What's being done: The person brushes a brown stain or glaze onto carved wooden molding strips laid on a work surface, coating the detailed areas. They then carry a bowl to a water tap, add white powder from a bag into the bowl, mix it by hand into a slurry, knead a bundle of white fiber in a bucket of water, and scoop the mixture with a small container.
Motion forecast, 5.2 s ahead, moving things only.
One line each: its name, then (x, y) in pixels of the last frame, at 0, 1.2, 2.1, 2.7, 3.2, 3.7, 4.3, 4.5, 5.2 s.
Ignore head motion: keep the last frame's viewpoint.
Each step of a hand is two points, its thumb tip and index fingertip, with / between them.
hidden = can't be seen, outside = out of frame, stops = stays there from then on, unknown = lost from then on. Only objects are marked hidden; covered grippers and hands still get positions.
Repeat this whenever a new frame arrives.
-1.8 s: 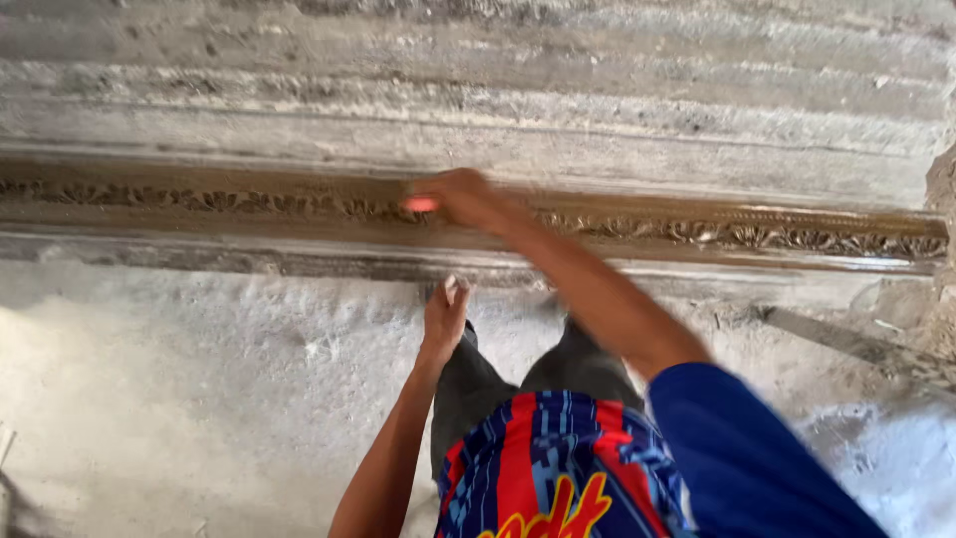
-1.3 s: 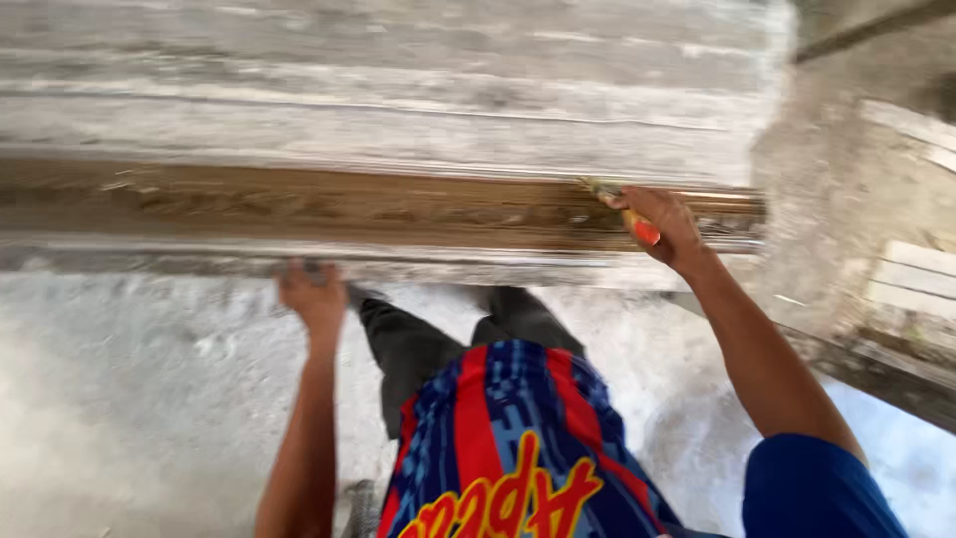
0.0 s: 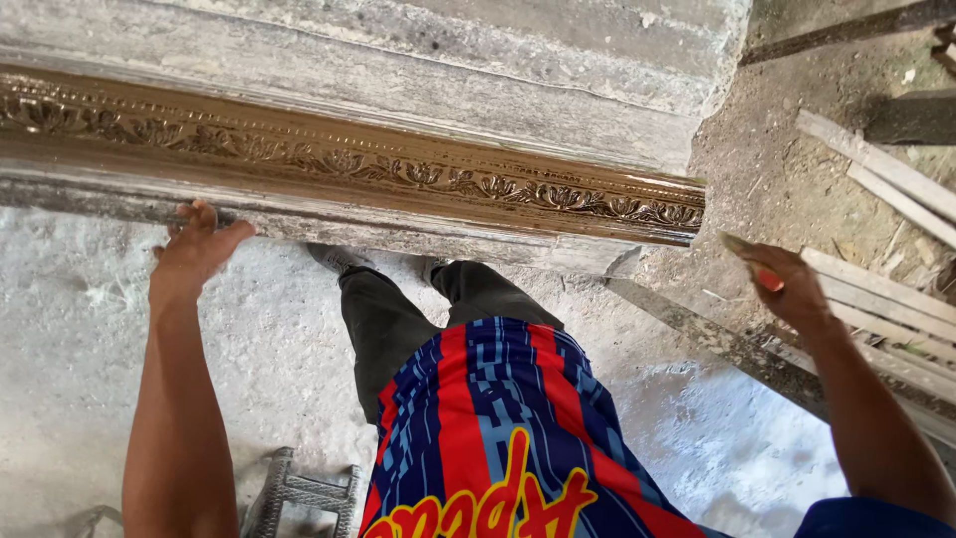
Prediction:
paintbrush with yellow and red handle: (751, 262) (597, 120) (491, 127) (204, 84) (476, 195) (256, 177) (551, 219) (398, 153) (252, 108)
left hand: (252, 225)/(203, 198) (331, 215)/(289, 176) (201, 204)/(160, 179) (185, 214)/(129, 175) (170, 243)/(122, 191) (149, 247)/(111, 192) (156, 195)/(113, 154) (170, 178)/(117, 146) (190, 169)/(119, 117)
right hand: (740, 263)/(723, 247) (564, 113)/(574, 105) (468, 121)/(485, 121) (162, 55)/(193, 56) (463, 180)/(482, 164) (238, 163)/(248, 161) (550, 231)/(535, 206) (406, 165)/(389, 142) (238, 136)/(251, 111)

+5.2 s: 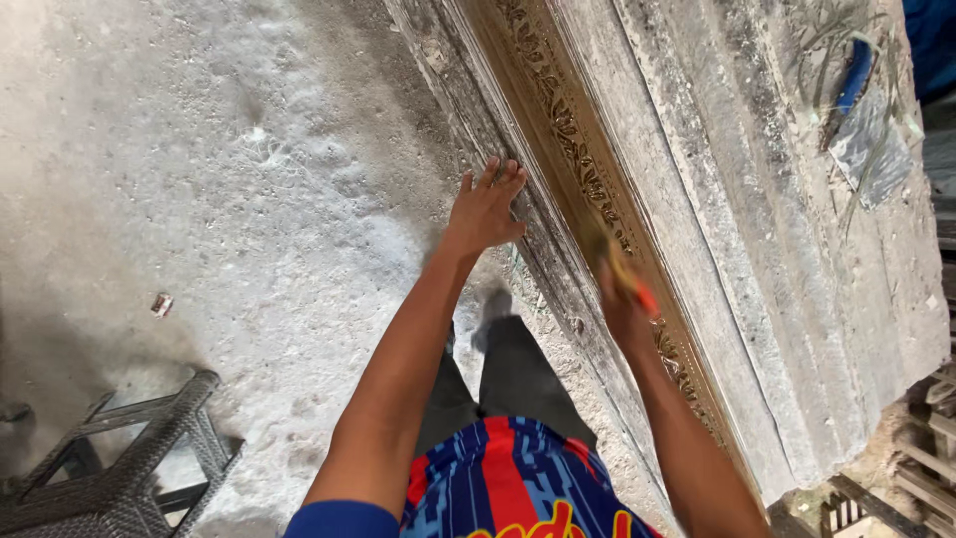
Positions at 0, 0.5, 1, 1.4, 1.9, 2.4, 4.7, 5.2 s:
paintbrush with yellow and red handle: (620, 269) (651, 280) outside (577, 300) (540, 264) outside outside (501, 338)
left hand: (517, 229)/(521, 169) (497, 240)/(506, 182) (484, 256)/(486, 222) (319, 26)/outside outside outside outside unknown
right hand: (597, 271)/(608, 262) (623, 279)/(638, 273) outside (579, 278)/(579, 289) (555, 242)/(562, 265) outside outside (532, 327)/(531, 336)

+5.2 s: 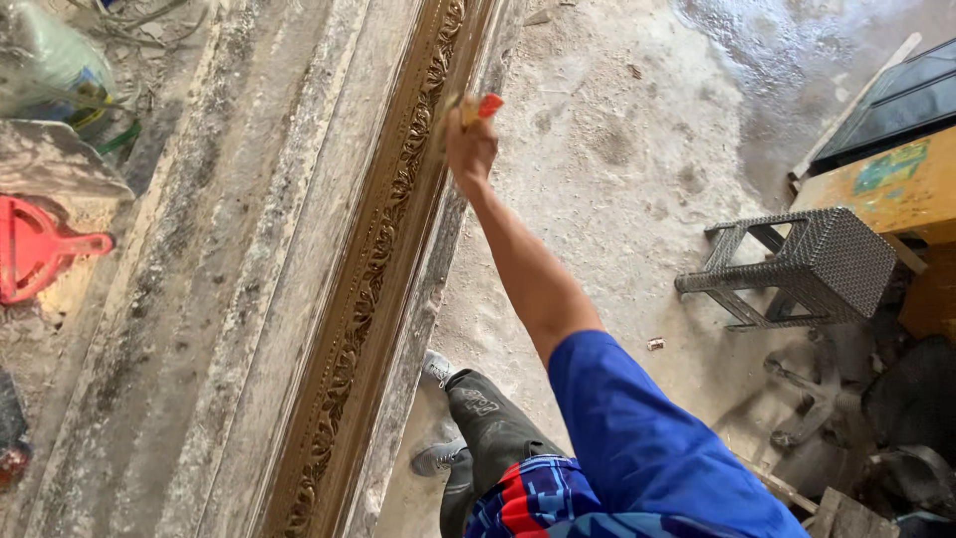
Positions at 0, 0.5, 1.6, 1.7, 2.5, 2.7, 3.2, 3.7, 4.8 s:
paintbrush with yellow and red handle: (466, 115) (259, 511) outside outside (202, 407) outside (199, 406) outside outside
right hand: (442, 98)/(448, 94) (261, 533)/(293, 518) outside outside (212, 426)/(216, 407) outside (198, 433)/(203, 410) outside outside

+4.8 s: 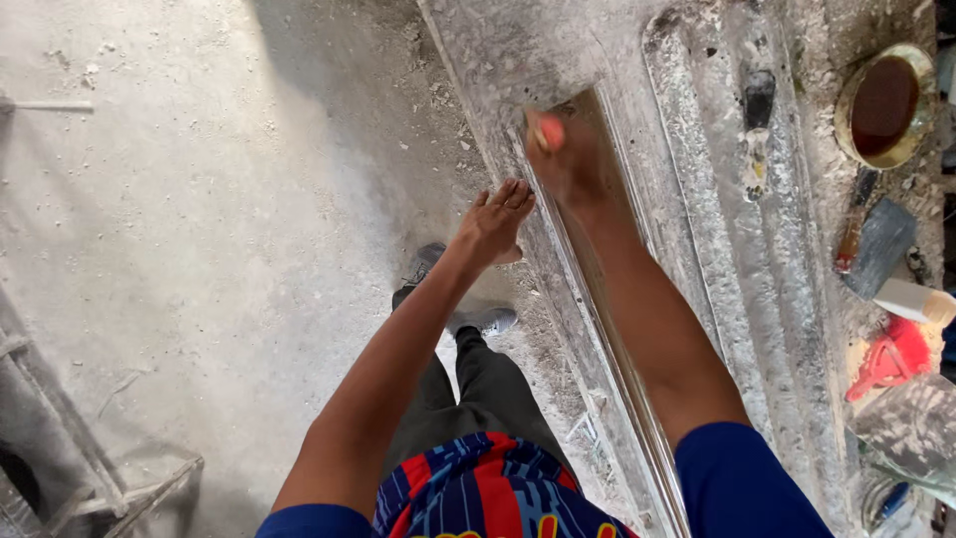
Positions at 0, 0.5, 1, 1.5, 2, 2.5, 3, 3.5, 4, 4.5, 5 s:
paintbrush with yellow and red handle: (544, 131) (669, 354) (583, 124) (667, 510) (570, 326) (645, 529) (557, 333) (614, 413) (570, 285) (589, 283) (577, 305)
left hand: (516, 247)/(537, 190) (514, 257)/(534, 196) (494, 269)/(513, 199) (459, 267)/(482, 204) (448, 259)/(471, 196) (423, 243)/(447, 179) (417, 262)/(445, 205) (419, 275)/(463, 233) (422, 282)/(462, 249) (417, 280)/(469, 245) (409, 274)/(460, 241)
right hand: (526, 122)/(525, 120) (676, 334)/(671, 341) (580, 95)/(575, 117) (687, 505)/(699, 516) (571, 306)/(589, 302) outside/(654, 526) (570, 324)/(576, 330) (639, 401)/(647, 412) (589, 269)/(564, 275) (593, 257)/(591, 258) (599, 314)/(577, 294)

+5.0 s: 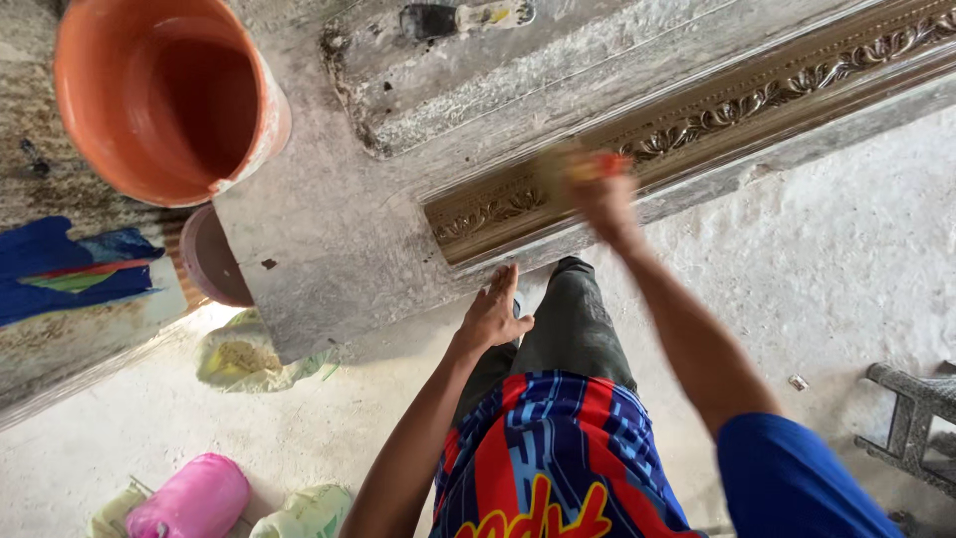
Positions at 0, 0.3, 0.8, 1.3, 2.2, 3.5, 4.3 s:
paintbrush with yellow and red handle: (580, 169) (834, 125) (458, 254) (767, 137) (663, 132) outside outside
left hand: (534, 318)/(513, 262) (521, 311)/(503, 264) (442, 322)/(440, 308) (534, 292)/(526, 284) (589, 266)/(569, 254) (716, 208)/(676, 196) (716, 206)/(655, 194)
right hand: (592, 147)/(570, 164) (822, 101)/(815, 102) (455, 263)/(459, 258) (760, 124)/(769, 116) (643, 128)/(641, 122) outside outside

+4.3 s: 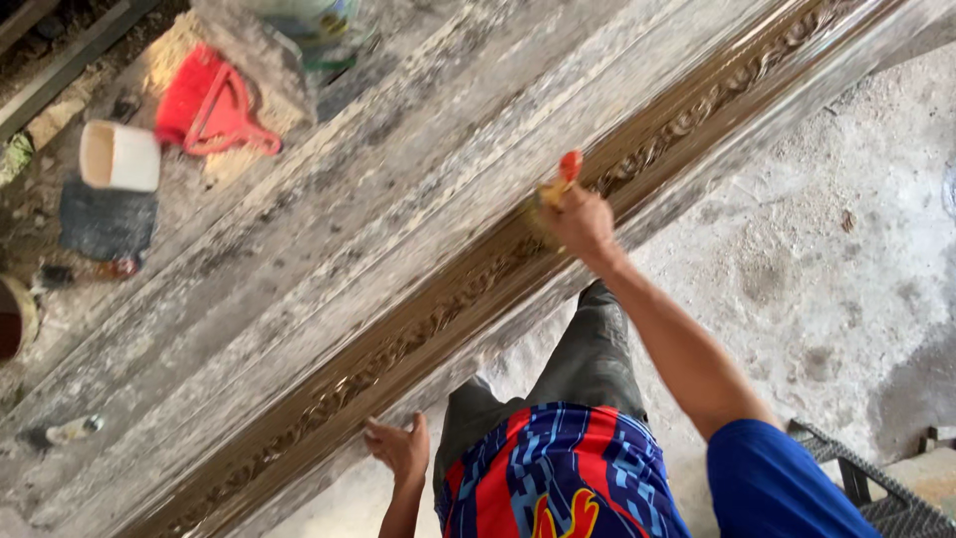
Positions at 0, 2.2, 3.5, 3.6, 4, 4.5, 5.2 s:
paintbrush with yellow and red handle: (556, 193) outside outside outside outside (602, 143) (251, 400)
left hand: (419, 411)/(360, 420) (521, 338)/(473, 339) (536, 295)/(488, 318) (535, 294)/(486, 317) (563, 297)/(510, 321) (518, 323)/(479, 345) (389, 482)/(383, 498)
right hand: (546, 195)/(555, 196) outside outside outside outside (593, 158)/(596, 143) (245, 416)/(240, 403)

